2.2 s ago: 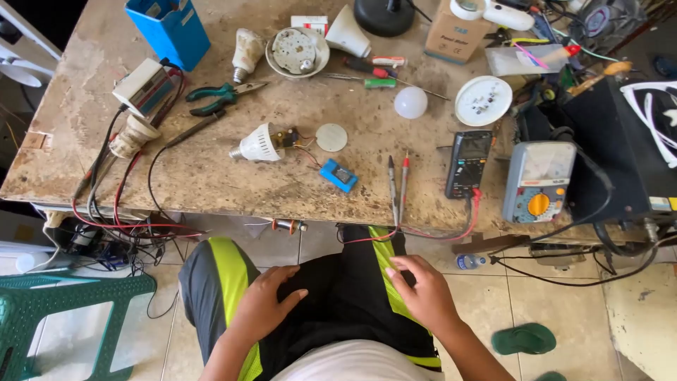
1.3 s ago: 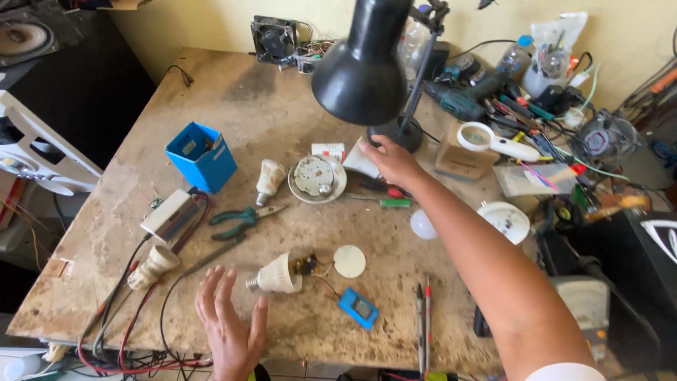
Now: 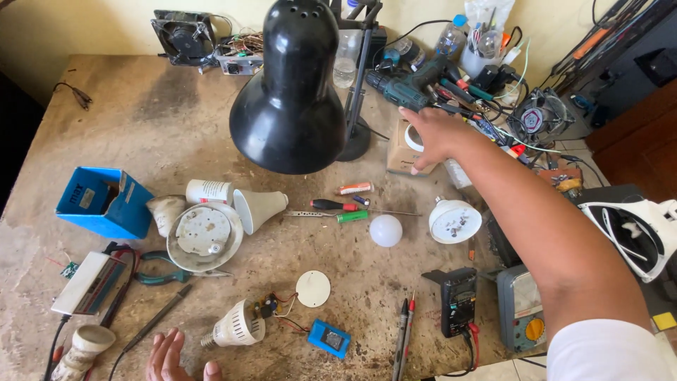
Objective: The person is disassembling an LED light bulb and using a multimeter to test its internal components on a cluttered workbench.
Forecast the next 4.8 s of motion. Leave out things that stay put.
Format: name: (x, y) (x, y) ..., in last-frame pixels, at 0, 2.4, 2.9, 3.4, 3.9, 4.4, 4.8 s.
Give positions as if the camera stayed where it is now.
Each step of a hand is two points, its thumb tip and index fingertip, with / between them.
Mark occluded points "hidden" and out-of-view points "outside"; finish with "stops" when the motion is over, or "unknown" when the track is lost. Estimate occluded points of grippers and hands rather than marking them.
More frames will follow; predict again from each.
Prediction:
black desk lamp: (289, 111) (289, 111) (289, 111) (282, 124) (259, 138) (244, 162) (285, 148)
right hand: (412, 173)/(401, 108) (435, 117)/(433, 100) (432, 111)/(432, 97) (340, 128)/(341, 121) (307, 155)/(310, 142) (331, 145)/(331, 152) (332, 137)/(328, 137)

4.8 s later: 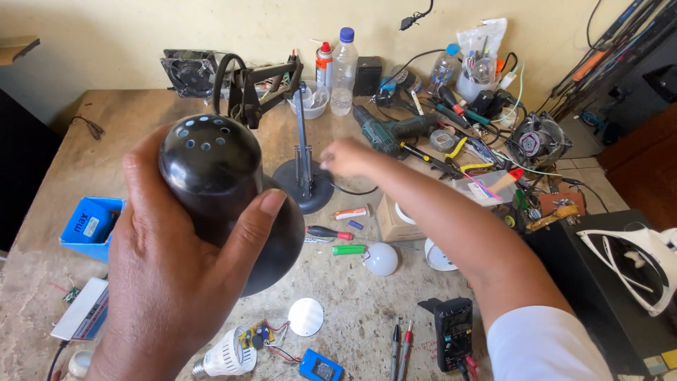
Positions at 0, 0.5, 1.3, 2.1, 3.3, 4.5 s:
black desk lamp: (235, 206) (228, 210) (221, 263) stops
white vented bulb housing: (227, 357) (227, 357) (227, 357) (236, 342) (230, 349) (223, 347)
blue battery pack: (320, 367) (320, 367) (314, 366) (316, 362) outside outside
left hand: (271, 201)/(180, 131) (212, 255)/(130, 184) outside/(192, 370) (211, 330)/(206, 334) (203, 337)/(224, 323) (185, 339)/(199, 314)
right hand: (327, 164)/(324, 163) (419, 164)/(422, 146) outside/(323, 348) (314, 376)/(321, 345) (300, 348)/(308, 293) (320, 330)/(325, 337)

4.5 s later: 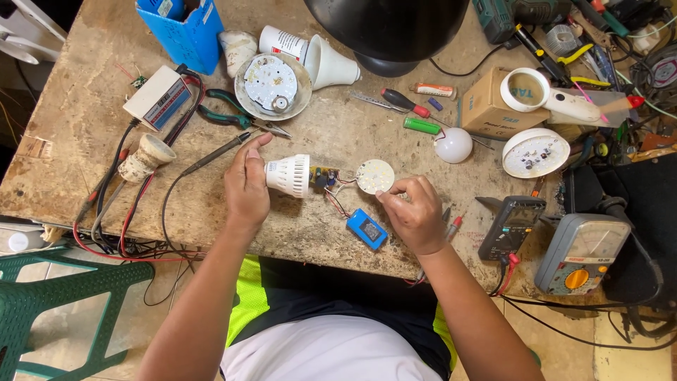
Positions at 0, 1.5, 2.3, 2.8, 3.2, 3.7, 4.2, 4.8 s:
round LED plate with wires: (374, 177) (368, 163) (369, 164) (362, 169) (370, 164) stops
left hand: (256, 156)/(270, 138) (266, 145)/(284, 139) (262, 143)/(283, 131) (253, 153)/(273, 149) (264, 158)/(271, 149) (274, 148)/(275, 154) (273, 151)/(274, 184) (256, 165)/(265, 190)
right hand: (382, 191)/(385, 199) (380, 176)/(382, 184) (380, 178)/(382, 186) (375, 179)/(375, 184) (309, 220)/(312, 148) (294, 207)/(294, 154) (300, 202)/(295, 154) (418, 143)/(432, 114)

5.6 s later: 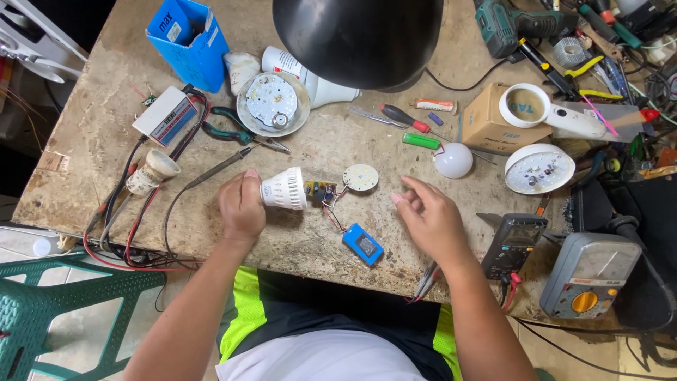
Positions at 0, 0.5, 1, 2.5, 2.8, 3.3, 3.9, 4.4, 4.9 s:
black digital multimeter: (514, 247) (514, 247) (514, 247) (514, 247) (514, 247) (514, 247) (516, 219) (512, 218) (520, 219)
red and gray test probe: (431, 280) (431, 280) (431, 280) (431, 280) (431, 280) (431, 280) (431, 280) (431, 280) (539, 345)
black and gray test probe: (424, 277) (424, 277) (424, 277) (424, 277) (424, 277) (424, 277) (424, 277) (424, 277) (440, 257)
left hand: (251, 174)/(261, 198) (251, 176)/(261, 199) (254, 175)/(264, 198) (257, 175)/(263, 200) (261, 175)/(266, 199) (253, 170)/(248, 188) (237, 178)/(247, 174) (432, 292)/(441, 272) (427, 286)/(426, 267)
right hand: (398, 199)/(400, 181) (373, 181)/(374, 164) (379, 180)/(379, 166) (376, 181)/(377, 166) (377, 179)/(379, 164) (494, 238)/(560, 210) (547, 222)/(559, 206) (536, 224)/(541, 219) (488, 224)/(537, 221)

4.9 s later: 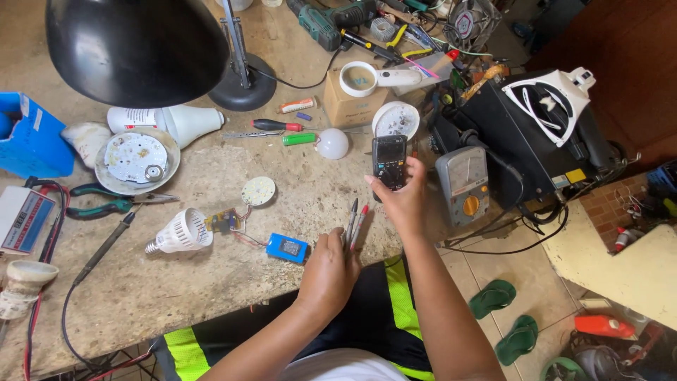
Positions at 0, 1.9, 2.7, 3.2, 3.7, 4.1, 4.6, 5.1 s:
black digital multimeter: (389, 164) (379, 157) (369, 191) (367, 161) (361, 161) stops
red and gray test probe: (359, 226) (135, 357) (196, 312) (219, 295) (255, 296) (243, 292) (238, 256) (237, 259)
black and gray test probe: (350, 224) (146, 355) (191, 317) (210, 302) (265, 300) (222, 305) (187, 244) (197, 259)
left hand: (351, 253)/(343, 238) (221, 358)/(205, 334) outside (240, 339)/(237, 304) (275, 326)/(268, 281) (227, 295)/(225, 286) (203, 240)/(192, 235) (213, 254)/(196, 247)
right hand: (369, 179)/(404, 160) (362, 173)/(393, 148) (350, 178)/(396, 156) (395, 139)/(390, 150) (271, 274)/(256, 265) (241, 275)/(227, 256) (235, 245)/(232, 241) (242, 241)/(233, 239)

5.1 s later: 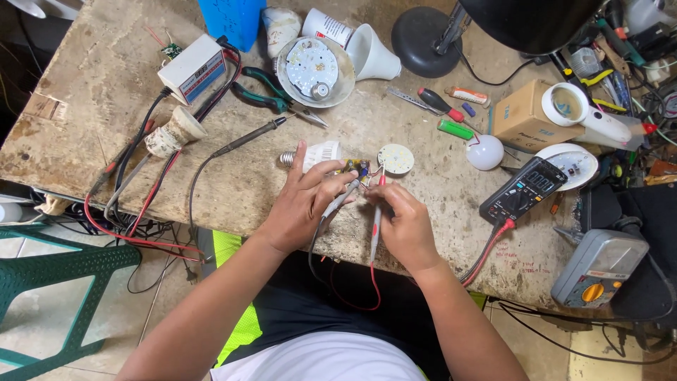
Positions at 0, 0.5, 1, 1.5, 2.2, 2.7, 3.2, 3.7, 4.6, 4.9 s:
red and gray test probe: (377, 220) (390, 205) (387, 199) (391, 194) (386, 202) (387, 211) (390, 209) (414, 192) (396, 213) (393, 214)
black and gray test probe: (340, 199) (351, 188) (347, 198) (347, 191) (349, 176) (349, 149) (350, 152) (354, 154) (353, 165) (354, 164)
left hand: (354, 201)/(348, 188) (363, 190)/(350, 181) (363, 197)/(354, 186) (361, 195)/(348, 186) (359, 180)/(351, 168) (364, 165)/(351, 161) (365, 166)/(351, 160) (364, 166)/(353, 159) (361, 174)/(351, 166) (362, 173)/(351, 166)
right hand: (371, 202)/(367, 197) (374, 192)/(379, 184) (370, 186)/(376, 176) (372, 188)/(382, 176) (375, 190)/(379, 185) (382, 189)/(377, 197) (377, 196)/(380, 198) (385, 180)/(381, 171) (371, 193)/(369, 184) (370, 193)/(368, 184)

